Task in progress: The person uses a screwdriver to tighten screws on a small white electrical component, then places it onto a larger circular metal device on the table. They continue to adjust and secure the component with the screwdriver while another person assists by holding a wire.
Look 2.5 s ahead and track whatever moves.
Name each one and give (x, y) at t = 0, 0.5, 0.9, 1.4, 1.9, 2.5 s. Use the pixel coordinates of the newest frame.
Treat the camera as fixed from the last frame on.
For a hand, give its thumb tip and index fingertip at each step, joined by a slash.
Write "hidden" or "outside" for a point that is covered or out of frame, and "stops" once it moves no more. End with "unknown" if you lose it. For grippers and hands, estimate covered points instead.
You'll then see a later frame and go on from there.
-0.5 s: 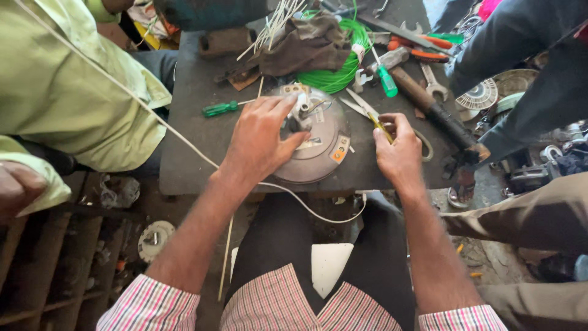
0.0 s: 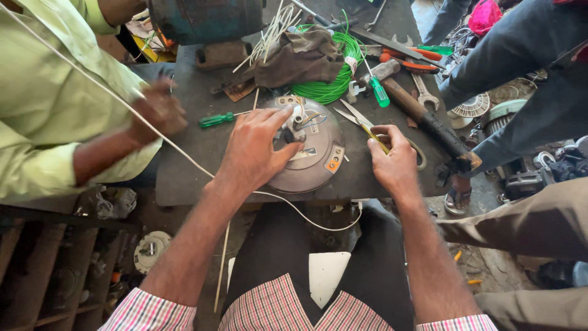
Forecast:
yellow-handled screwdriver: (378, 141) (389, 134) (335, 166) (329, 163) (331, 168) (326, 167)
right hand: (372, 141)/(376, 130) (385, 136)/(386, 126) (332, 170)/(338, 158) (325, 167)/(330, 155) (328, 169)/(331, 159) (322, 163)/(319, 159)

